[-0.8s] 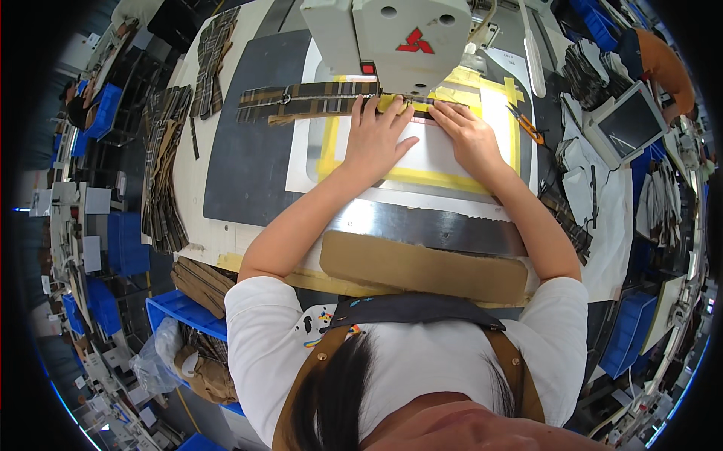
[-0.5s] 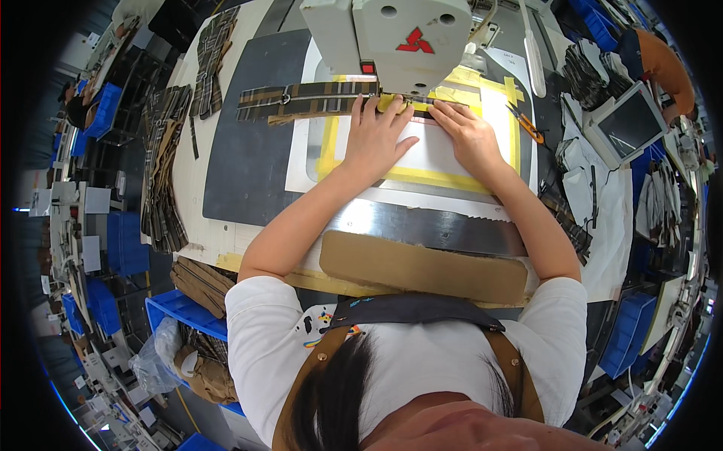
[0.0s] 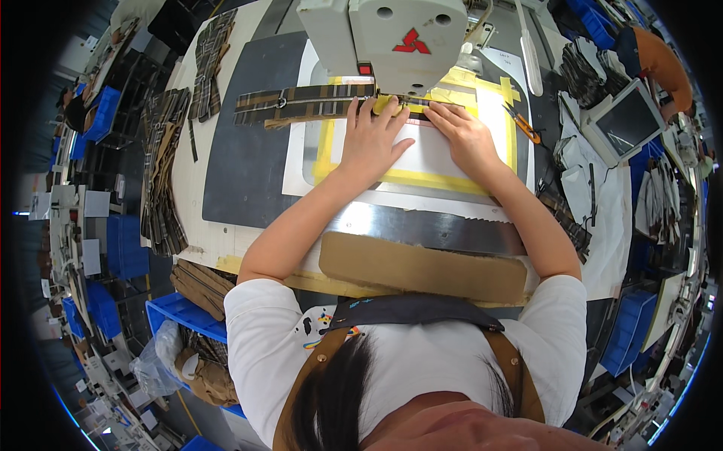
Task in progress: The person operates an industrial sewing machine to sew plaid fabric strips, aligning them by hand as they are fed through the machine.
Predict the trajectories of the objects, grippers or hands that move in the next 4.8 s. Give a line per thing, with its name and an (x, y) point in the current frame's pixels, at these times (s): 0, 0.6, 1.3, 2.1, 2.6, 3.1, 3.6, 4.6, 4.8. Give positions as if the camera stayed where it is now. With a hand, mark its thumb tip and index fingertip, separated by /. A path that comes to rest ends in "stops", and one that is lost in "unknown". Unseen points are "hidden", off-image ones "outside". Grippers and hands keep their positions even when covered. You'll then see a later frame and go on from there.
plaid fabric strip with metal rings: (333, 101) (331, 101) (326, 101) (317, 101) (313, 100) (310, 100) (307, 100) (301, 101) (299, 101)
white sewing template with yellow tape and hinged flap: (409, 138) (404, 137) (399, 137) (390, 134) (385, 132) (381, 132) (376, 132) (370, 131) (369, 132)
left hand: (410, 141)/(407, 110) (409, 137)/(403, 107) (400, 135)/(398, 107) (389, 131)/(388, 105) (386, 130)/(381, 105) (385, 128)/(374, 103) (383, 129)/(366, 103) (377, 128)/(360, 103) (375, 127)/(359, 103)
right hand: (451, 131)/(432, 109) (447, 128)/(426, 109) (459, 130)/(431, 115) (447, 125)/(422, 116) (451, 123)/(423, 117) (452, 125)/(423, 117) (444, 127)/(415, 118) (436, 129)/(409, 118) (435, 129)/(407, 118)

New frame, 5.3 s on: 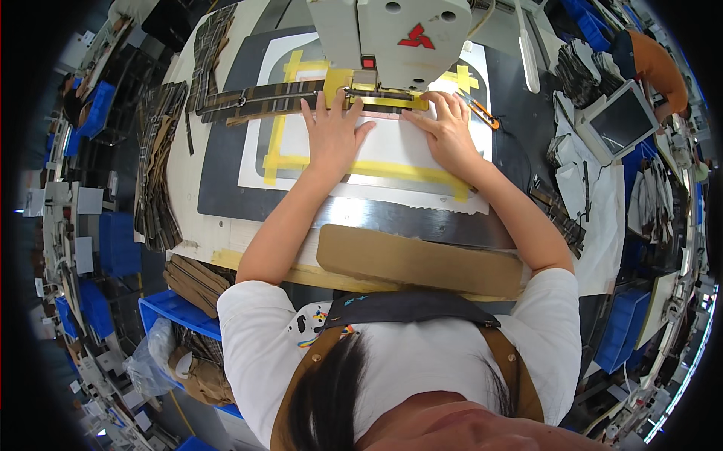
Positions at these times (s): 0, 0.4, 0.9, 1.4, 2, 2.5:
plaid fabric strip with metal rings: (298, 96) (336, 107) (374, 117) stops
white sewing template with yellow tape and hinged flap: (368, 126) (407, 140) (448, 157) (455, 158) (451, 153) (446, 158)
left hand: (372, 124)/(357, 100) (398, 152)/(387, 119) (421, 183)/(428, 146) unknown
right hand: (433, 126)/(406, 114) (464, 137)/(458, 124) (488, 149)/(487, 131) (520, 115)/(529, 99) (475, 130)/(492, 108) (468, 156)/(471, 156)

